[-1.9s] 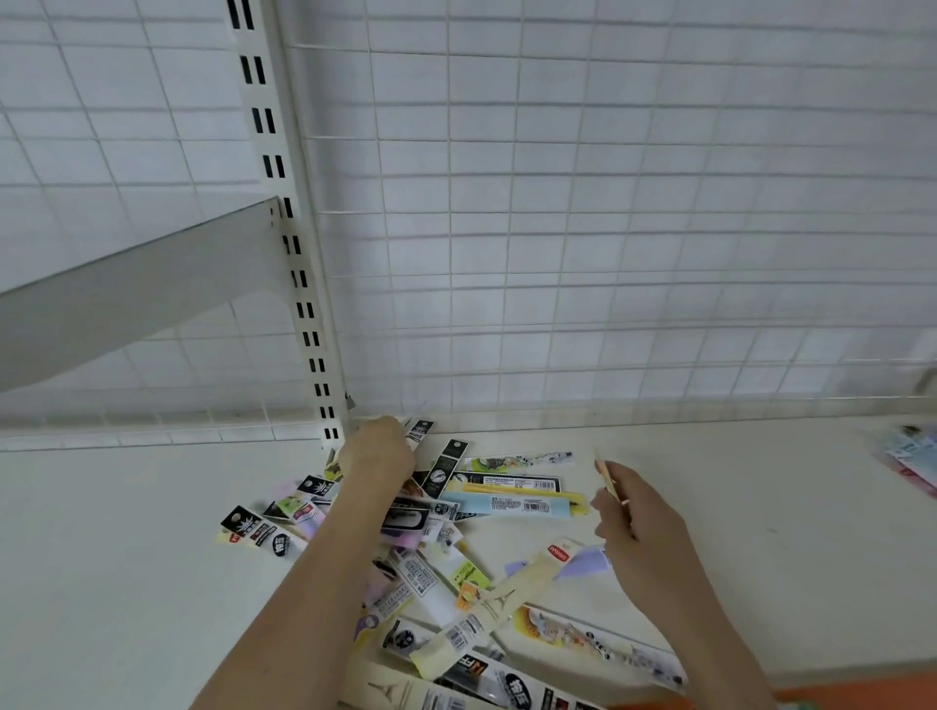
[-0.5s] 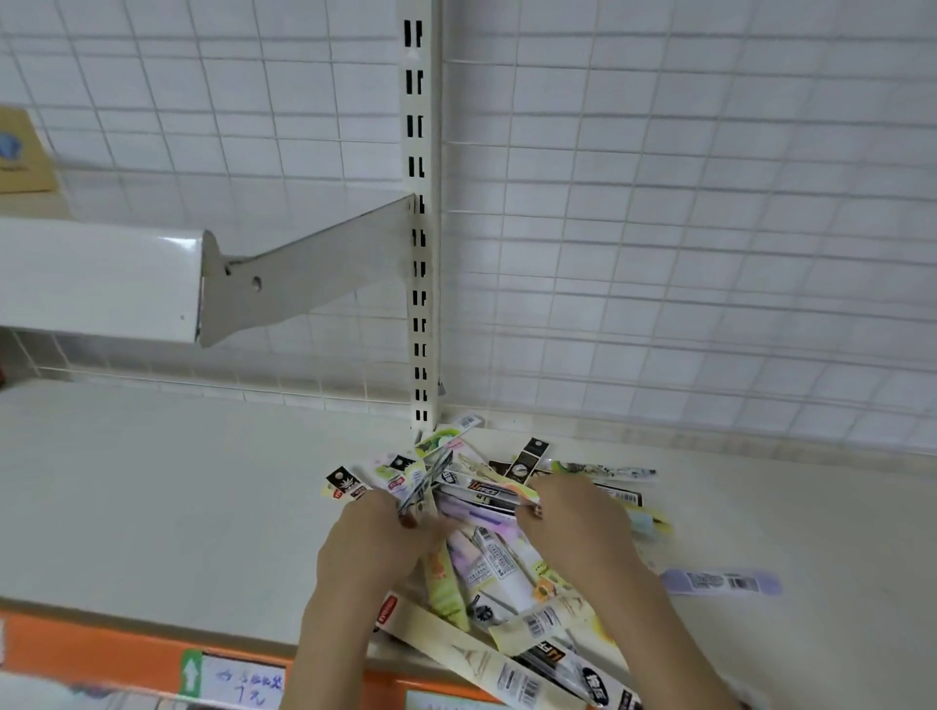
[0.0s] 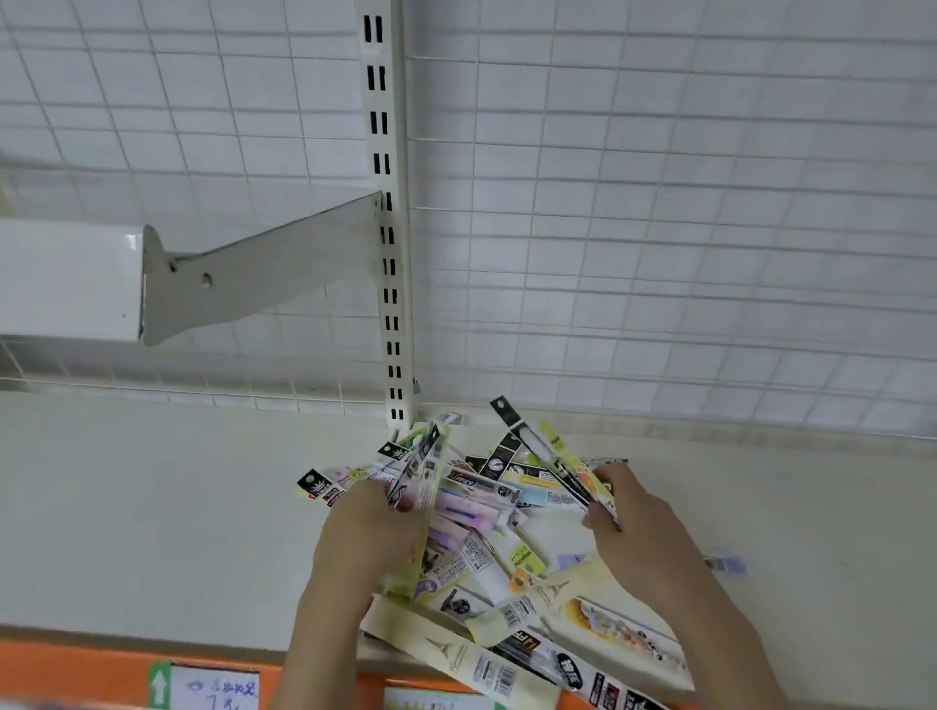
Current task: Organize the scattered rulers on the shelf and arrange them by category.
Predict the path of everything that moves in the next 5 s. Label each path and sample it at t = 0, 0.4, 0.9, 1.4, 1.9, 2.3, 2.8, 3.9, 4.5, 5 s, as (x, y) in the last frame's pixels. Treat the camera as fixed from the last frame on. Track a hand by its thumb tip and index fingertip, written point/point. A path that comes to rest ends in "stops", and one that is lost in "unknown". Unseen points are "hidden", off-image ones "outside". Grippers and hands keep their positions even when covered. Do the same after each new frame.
bunch of packets with blue and green tops: (416, 471) (388, 448) (320, 432) (299, 449) (338, 454) (419, 408) (430, 424) (330, 469) (372, 479) (352, 452)
bunch of pink and green packets: (564, 466) (542, 459) (497, 425) (459, 435) (465, 432) (526, 421) (567, 434) (469, 457) (511, 442) (509, 445)
left hand: (414, 506)/(407, 529) (389, 462)/(398, 471) (333, 461)/(345, 480) (306, 462)/(297, 442) (365, 458)/(350, 479) (413, 428)/(401, 433) (407, 438)/(402, 433) (316, 495)/(310, 506) (405, 474)/(353, 505) (358, 467)/(355, 496)
right hand: (593, 500)/(585, 475) (543, 481)/(550, 484) (516, 458)/(504, 468) (467, 448)/(469, 446) (486, 448)/(502, 468) (523, 435)/(551, 448) (578, 460)/(577, 455) (487, 476)/(506, 488) (513, 467)/(528, 464) (523, 469)/(536, 480)

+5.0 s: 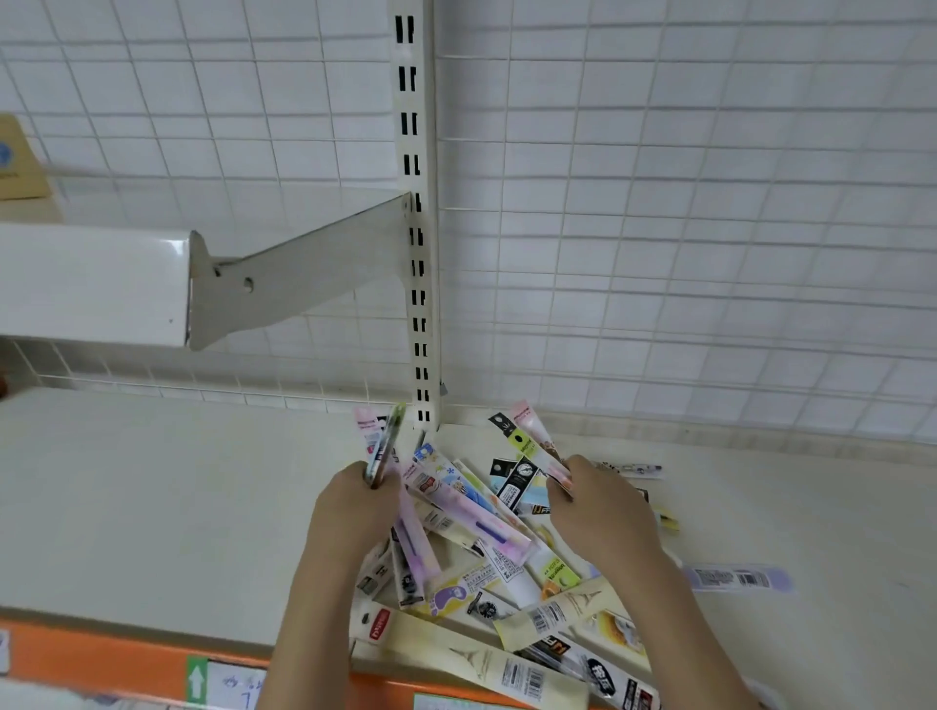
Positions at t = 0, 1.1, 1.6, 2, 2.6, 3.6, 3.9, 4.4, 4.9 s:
bunch of packets with blue and green tops: (381, 454) (349, 457) (400, 455) (381, 449) (476, 399) (530, 414) (465, 433) (467, 460) (516, 461)
bunch of pink and green packets: (539, 449) (507, 452) (571, 453) (596, 453) (651, 476) (648, 524) (601, 541) (637, 504) (612, 526)
cream and yellow Eiffel Tower packet: (562, 612) (562, 612) (562, 612) (562, 612) (562, 612) (562, 612) (556, 607) (606, 611) (598, 607)
left hand: (387, 469)/(384, 498) (379, 473)/(350, 510) (430, 473)/(386, 489) (383, 497)/(377, 496) (476, 411)/(480, 418) (515, 434)/(505, 433) (443, 459)/(437, 465) (483, 486)/(447, 492) (514, 490)/(489, 496)
right hand: (554, 474)/(567, 486) (523, 479)/(538, 479) (580, 478)/(606, 507) (607, 490)/(622, 506) (655, 503)/(670, 531) (664, 554)/(686, 584) (622, 580)/(620, 592) (622, 537)/(660, 559) (593, 562)/(634, 579)

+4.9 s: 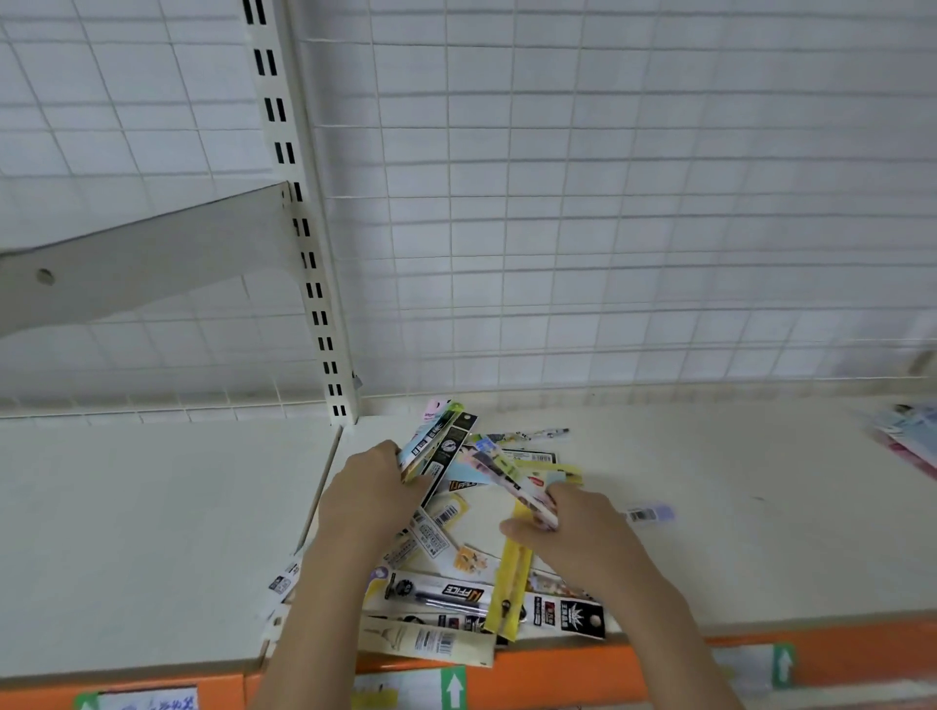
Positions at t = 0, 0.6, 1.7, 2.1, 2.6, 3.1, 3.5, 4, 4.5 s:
bunch of packets with blue and green tops: (425, 439) (435, 429) (426, 354) (426, 362) (595, 390) (746, 409) (749, 407) outside outside
bunch of pink and green packets: (515, 486) (577, 444) (558, 494) (563, 477) (801, 406) outside outside outside outside
lavender packet: (644, 515) (644, 515) (534, 527) (534, 493) (739, 418) outside outside hidden hidden
cream and yellow Eiffel Tower packet: (514, 564) (609, 550) (557, 506) (667, 519) (831, 539) outside outside outside outside
left hand: (426, 468)/(400, 477) (416, 451)/(404, 457) (411, 388)/(412, 397) (418, 388)/(420, 381) (627, 389)/(614, 411) (792, 425)/(783, 428) (785, 417)/(801, 430) outside outside
right hand: (499, 522)/(537, 530) (589, 481)/(604, 493) (568, 520)/(579, 510) (581, 482)/(584, 470) (767, 433)/(797, 434) outside outside outside outside

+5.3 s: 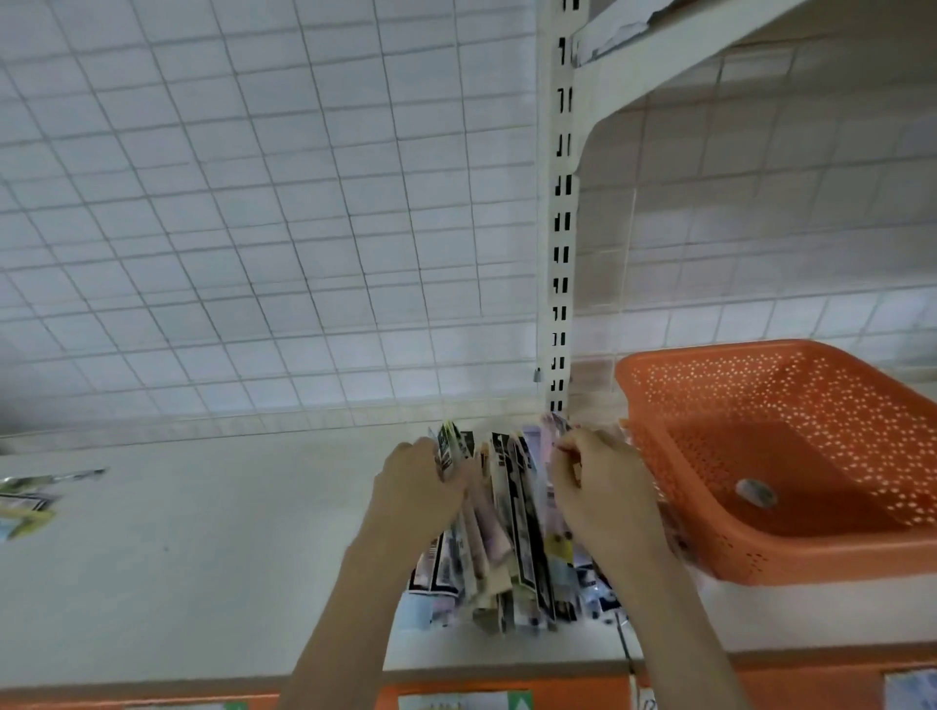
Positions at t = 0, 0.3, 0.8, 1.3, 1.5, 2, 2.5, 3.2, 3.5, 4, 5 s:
light blue packet: outside outside outside outside outside outside outside (13, 470) (20, 473) (32, 454) outside
left hand: (470, 448)/(446, 452) (324, 502)/(321, 495) outside outside outside outside outside outside outside outside outside
right hand: (558, 443)/(554, 443) (446, 441)/(445, 451) (103, 553)/(107, 560) (23, 572)/(28, 578) (25, 569)/(29, 574) outside outside outside outside outside/(4, 475) outside

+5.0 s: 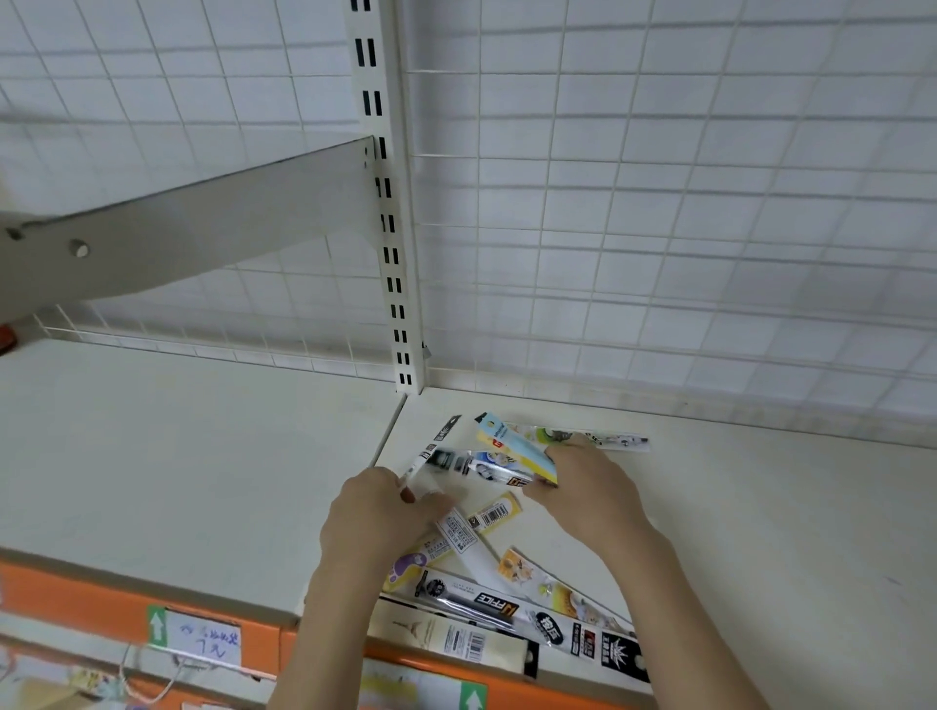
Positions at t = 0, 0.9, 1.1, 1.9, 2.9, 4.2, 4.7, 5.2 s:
light blue packet: (520, 449) (597, 459) (608, 458) (507, 446) (607, 393) (582, 456) (636, 523) (655, 542)
yellow packet with purple footprint: (454, 537) (454, 537) (454, 537) (454, 537) (480, 450) (457, 423) (507, 517) (514, 499)
white barcode packet: (466, 542) (440, 421) (434, 388) (426, 391) (476, 437) (447, 452) (496, 524) (505, 516)
black and white Office packet: (533, 621) (533, 621) (533, 621) (533, 621) (533, 621) (533, 621) (523, 617) (523, 529)
orange cartoon packet: (571, 600) (571, 600) (571, 600) (571, 600) (571, 600) (571, 600) (571, 600) (615, 669)
green patterned packet: (583, 438) (583, 438) (583, 438) (583, 438) (563, 437) hidden hidden hidden
black and white crown packet: (486, 466) (613, 423) (620, 423) hidden hidden hidden hidden hidden
blue patterned packet: (527, 462) (527, 462) (527, 462) (483, 459) hidden hidden hidden hidden
left hand: (446, 488)/(407, 514) (399, 366)/(441, 405) (443, 390)/(448, 425) (425, 408)/(400, 446) (467, 452)/(448, 477) (458, 460)/(412, 512) (498, 552)/(474, 569) (482, 521)/(457, 536)
right hand: (523, 474)/(542, 475) (607, 485)/(621, 485) (614, 478)/(638, 500) (515, 464)/(526, 458) (596, 410)/(624, 421) (583, 492)/(613, 492) (631, 560)/(671, 592) (641, 590)/(682, 610)

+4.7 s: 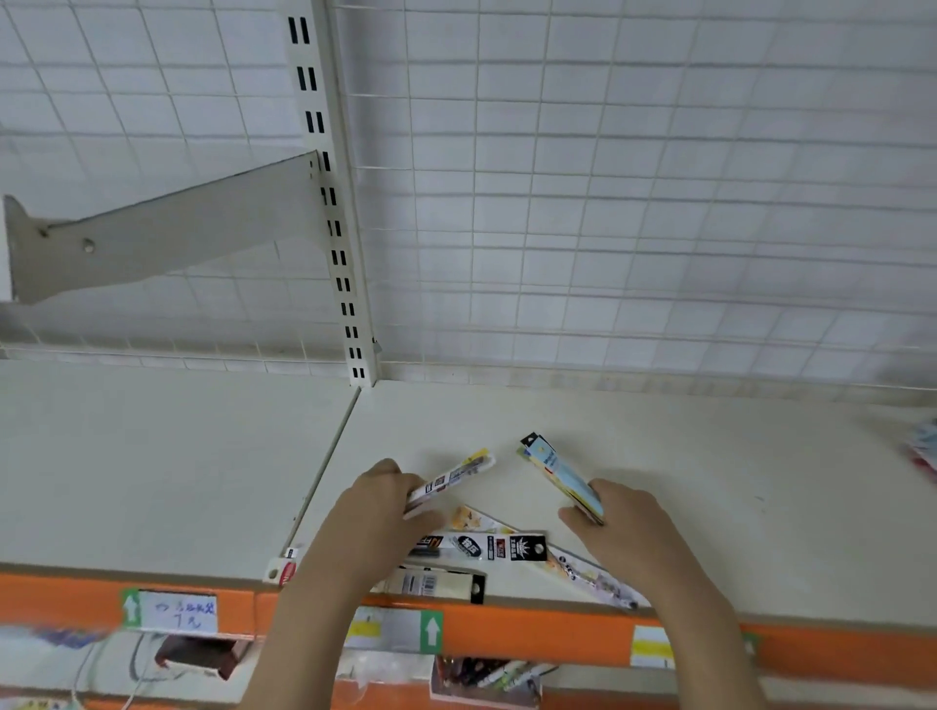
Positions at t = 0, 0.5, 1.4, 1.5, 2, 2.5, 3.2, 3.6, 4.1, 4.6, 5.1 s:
cream Eiffel Tower packet: (403, 581) (403, 581) (403, 581) (403, 581) (403, 581) (402, 561) (338, 494) (237, 504) (293, 472) (378, 437) (643, 476)
light blue packet: (567, 477) (580, 492) (537, 528) (544, 525) (549, 506) (537, 517) (466, 509) (395, 528) (454, 488) (546, 423) outside
white barcode packet: (445, 482) (452, 471) (374, 541) (372, 548) (378, 545) (391, 559) (305, 519) (245, 512) (298, 445) (383, 410) (660, 431)
black and white Office packet: (468, 546) (468, 471) (377, 513) (380, 521) hidden hidden hidden hidden hidden hidden hidden
orange cartoon packet: (556, 561) (539, 554) (518, 550) (525, 547) (541, 529) (528, 527) (449, 522) (375, 544) (435, 498) (531, 417) outside
blue patterned packet: hidden hidden hidden hidden hidden hidden (441, 538) (358, 559) (426, 505) (524, 410) outside
slim white packet with black tab: hidden hidden hidden hidden hidden (429, 587) (429, 587) (373, 585) (424, 520) (531, 500) (930, 490)
left hand: (448, 505)/(427, 520) (432, 479)/(411, 492) (334, 576)/(343, 531) (350, 572)/(354, 560) (362, 558)/(353, 599) (396, 588)/(356, 611) (313, 512)/(302, 570) (223, 540)/(237, 540) (298, 453)/(297, 487) (385, 418)/(385, 446) (666, 447)/(634, 395)
right hand: (559, 502)/(590, 522) (567, 522)/(598, 534) (539, 559)/(564, 553) (555, 546)/(574, 552) (577, 541)/(579, 526) (535, 544)/(554, 517) (462, 551)/(498, 555) (390, 584)/(423, 558) (472, 516)/(487, 515) (537, 443)/(558, 455) (911, 414)/outside

